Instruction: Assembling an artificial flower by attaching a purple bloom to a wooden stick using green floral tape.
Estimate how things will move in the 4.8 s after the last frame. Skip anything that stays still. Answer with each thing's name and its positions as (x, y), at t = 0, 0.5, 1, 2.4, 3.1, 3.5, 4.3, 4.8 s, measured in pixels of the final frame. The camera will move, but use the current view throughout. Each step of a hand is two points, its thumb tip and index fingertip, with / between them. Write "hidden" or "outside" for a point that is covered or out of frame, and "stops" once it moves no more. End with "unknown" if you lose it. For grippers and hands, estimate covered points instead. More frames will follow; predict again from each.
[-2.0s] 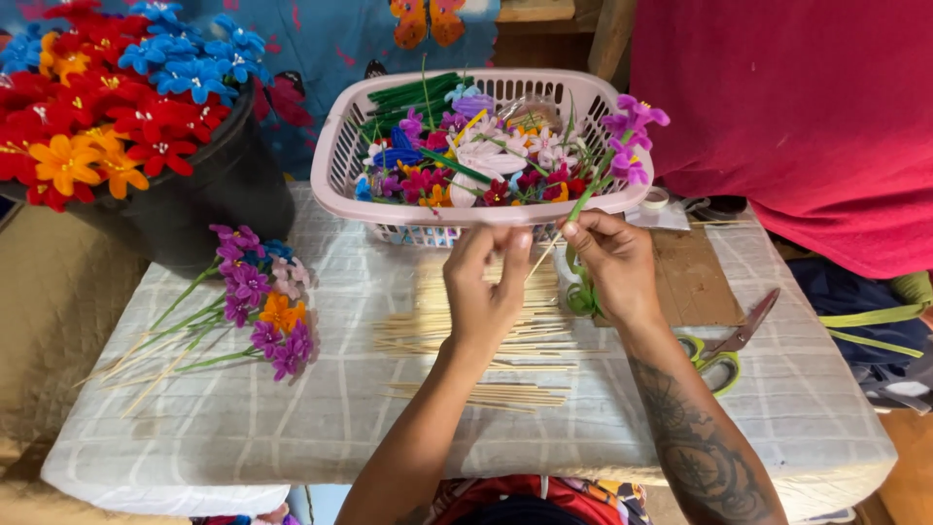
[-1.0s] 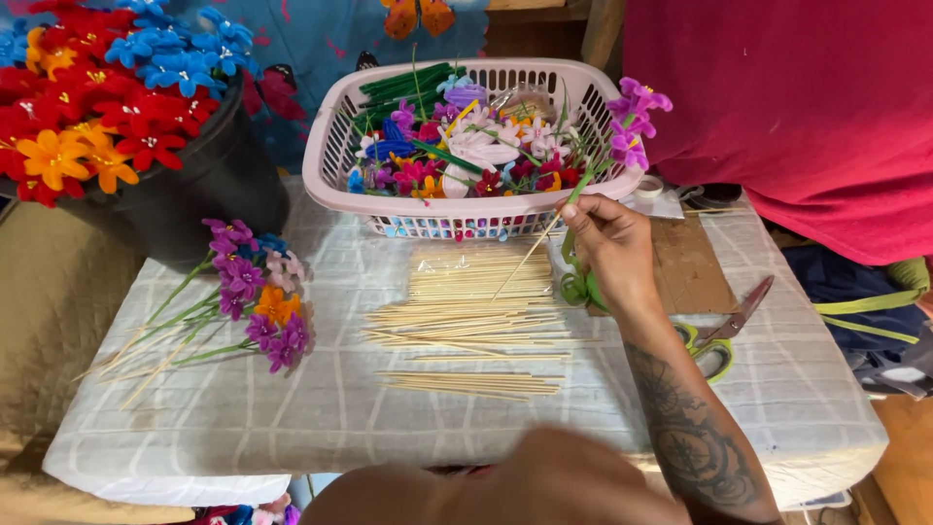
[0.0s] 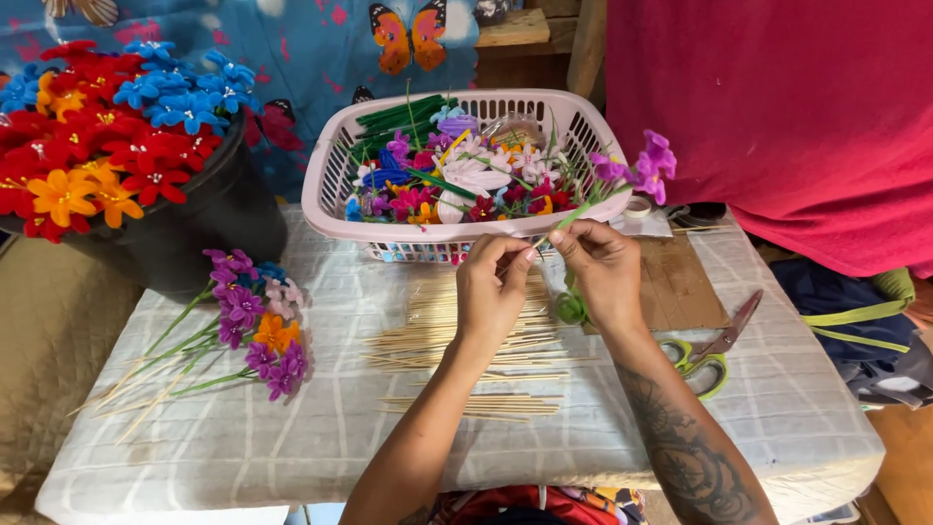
purple flower on wooden stick: (605, 190) (597, 186) (589, 178) (570, 171) (583, 169) stops
left hand: (530, 248)/(528, 248) (527, 251)/(536, 255) (531, 250)/(525, 249) (515, 244)/(520, 246) (520, 249)/(514, 225) (536, 253)/(534, 238) (526, 249)/(533, 245) (526, 248)/(532, 247)
right hand: (551, 231)/(556, 233) (549, 233)/(537, 232) (547, 230)/(539, 229) (535, 243)/(534, 242) (538, 242)/(534, 239) (538, 237)/(535, 236) (538, 239)/(533, 235) (532, 243)/(533, 240)

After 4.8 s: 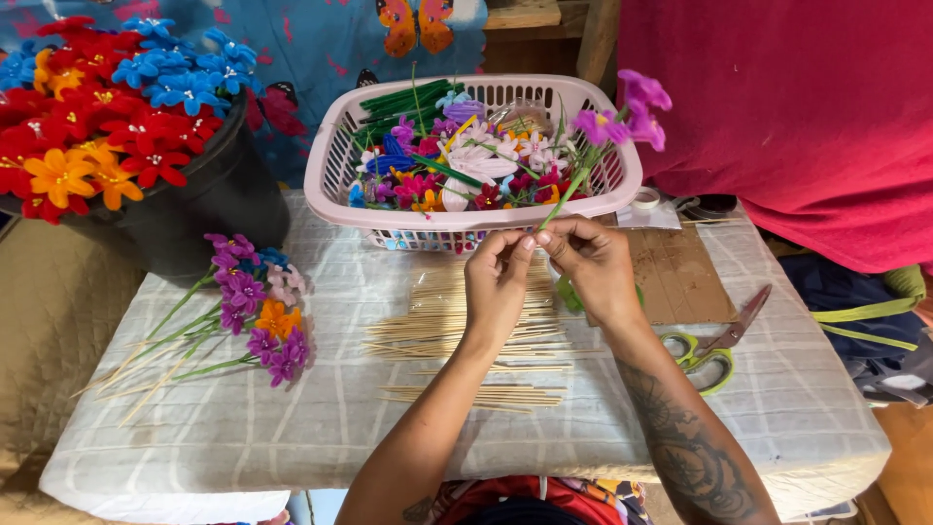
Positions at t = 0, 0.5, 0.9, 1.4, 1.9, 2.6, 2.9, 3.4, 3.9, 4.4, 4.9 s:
purple flower on wooden stick: (595, 156) (601, 154) (607, 158) (612, 155) (611, 150) (597, 148) (616, 152) (621, 162) (562, 142) (532, 140) (616, 191)
short scrap of green tape: hidden hidden hidden hidden hidden hidden hidden hidden hidden (566, 234) (600, 250)
left hand: (532, 238)/(538, 237) (542, 246)/(542, 234) (528, 240)/(539, 242) (531, 242)/(539, 217) (553, 247)/(543, 213) (537, 241)/(547, 225) (539, 244)/(549, 234) (540, 244)/(551, 231) (524, 236)/(536, 223) (515, 230)/(534, 228) (552, 254)/(557, 245)
right hand: (538, 233)/(539, 230) (541, 230)/(545, 231) (537, 231)/(539, 231) (537, 237)/(541, 244) (548, 234)/(551, 245) (545, 241)/(543, 243) (544, 244)/(544, 243) (545, 245)/(540, 243) (521, 244)/(519, 239) (573, 211)/(560, 238) (601, 206)/(590, 200)

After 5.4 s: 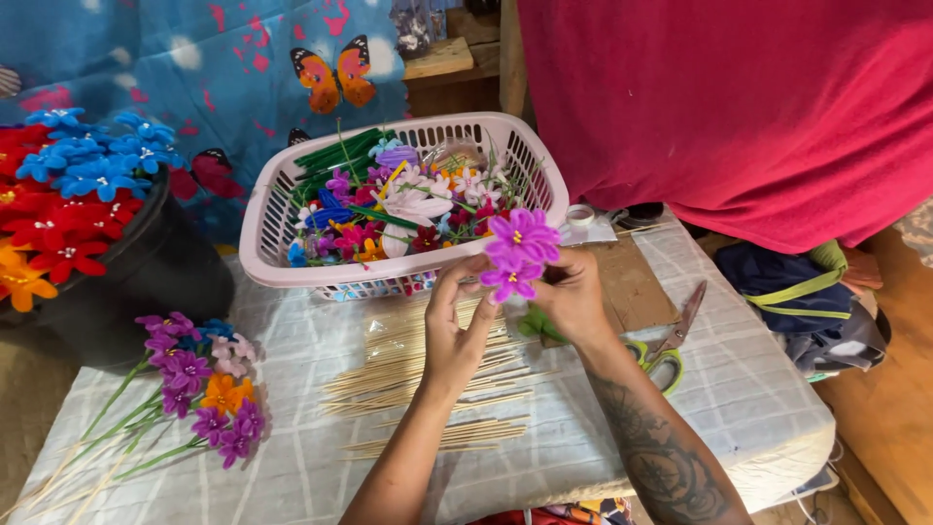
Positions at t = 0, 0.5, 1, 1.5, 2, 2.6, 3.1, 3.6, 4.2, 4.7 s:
purple flower on wooden stick: (516, 270) (500, 296) (554, 240) (518, 226) (498, 224) (489, 221) (481, 218) (474, 210) (545, 245) (560, 264)
left hand: (497, 291)/(487, 262) (474, 294)/(481, 270) (505, 294)/(511, 278) (500, 289)/(505, 276) (493, 286)/(494, 271) (492, 286)/(493, 273) (491, 286)/(489, 270) (485, 283)/(488, 267) (501, 303)/(503, 286) (484, 305)/(500, 289)
right hand: (504, 282)/(515, 270) (496, 293)/(513, 297) (527, 249)/(542, 246) (509, 258)/(519, 239) (499, 258)/(504, 243) (489, 266)/(495, 252) (523, 236)/(516, 221) (596, 223)/(604, 198) (594, 235)/(587, 173) (596, 226)/(594, 171)

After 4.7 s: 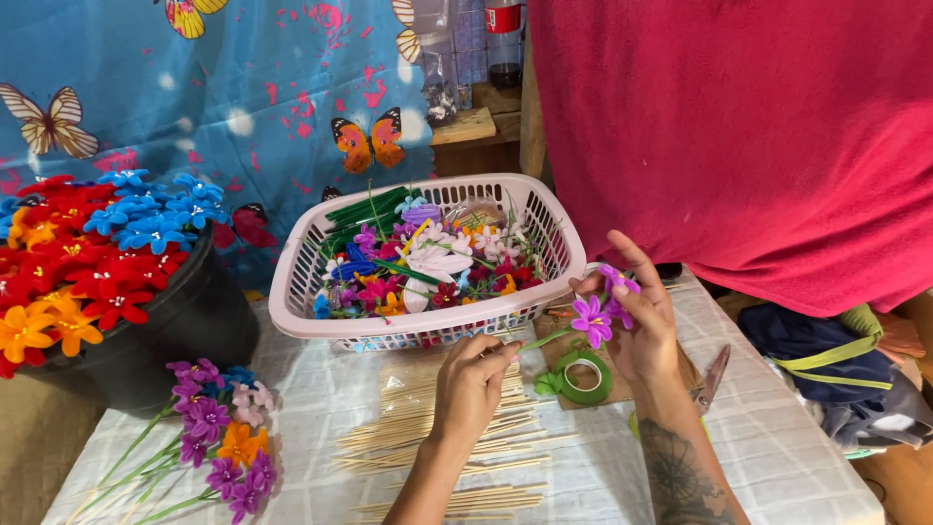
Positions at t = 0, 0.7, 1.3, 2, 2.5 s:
purple flower on wooden stick: (579, 324) (532, 304) (536, 308) (480, 277) (449, 261)
left hand: (503, 361)/(519, 346) (489, 349)/(500, 331) (491, 349)/(500, 333) (486, 339)/(488, 321) (461, 333)/(464, 311)
right hand: (615, 290)/(612, 235) (613, 321)/(611, 227) (575, 315)/(601, 232) (502, 345)/(492, 325) (479, 366)/(470, 359)

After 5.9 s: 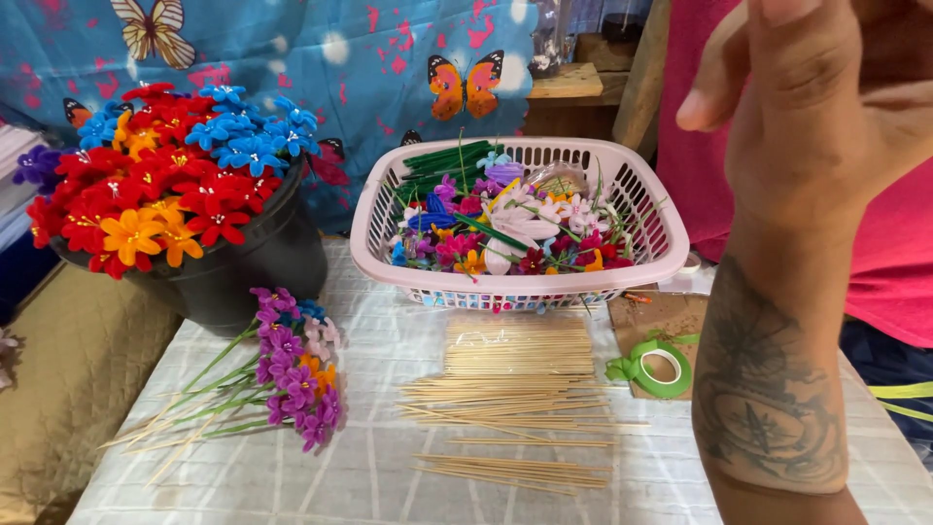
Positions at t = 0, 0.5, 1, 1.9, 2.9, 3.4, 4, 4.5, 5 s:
small dark red flower: (566, 252) (566, 252) (566, 252) (533, 256) (580, 325) (573, 324) (586, 319) (575, 326) (579, 329)
right hand: outside/(767, 20) outside/(812, 18) (737, 156)/(732, 149) (549, 257)/(543, 246) (575, 344)/(574, 334) (566, 333)/(573, 329) (619, 336)/(612, 321) (712, 340)/(699, 323) (658, 338)/(645, 321)

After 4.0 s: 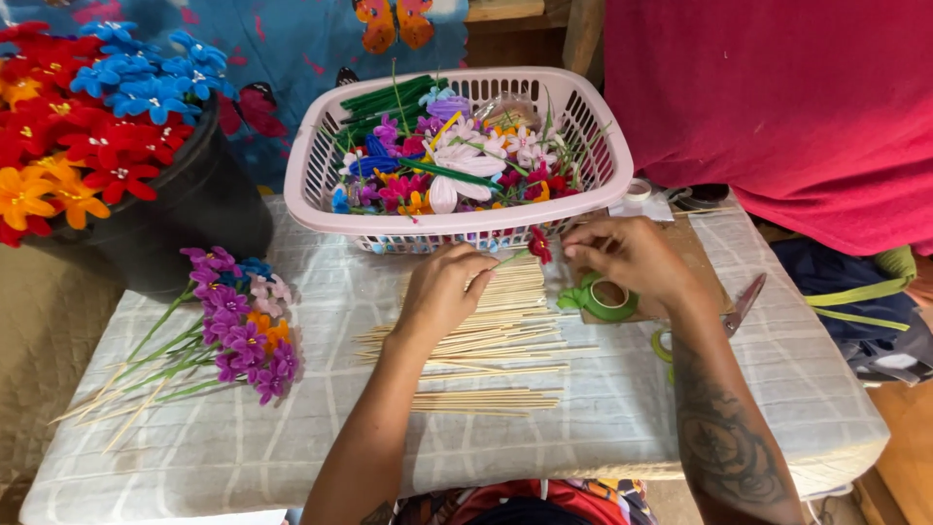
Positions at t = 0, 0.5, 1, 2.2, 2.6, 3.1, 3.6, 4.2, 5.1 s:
green floral tape roll: (608, 296) (608, 296) (608, 296) (647, 264) (697, 262) stops
left hand: (490, 274)/(496, 267) (489, 279)/(493, 267) (527, 283)/(531, 259) (400, 218)/(401, 197) (342, 216)/(345, 205) (521, 276)/(525, 265) (396, 229)/(413, 223) (354, 217)/(360, 205) (338, 214)/(324, 191)
right hand: (569, 258)/(562, 245) (665, 259)/(653, 245) (609, 259)/(596, 243) (647, 282)/(623, 243) (705, 281)/(673, 245) (582, 284)/(562, 244) (559, 284)/(545, 253) (635, 257)/(624, 232) (676, 227)/(669, 223)

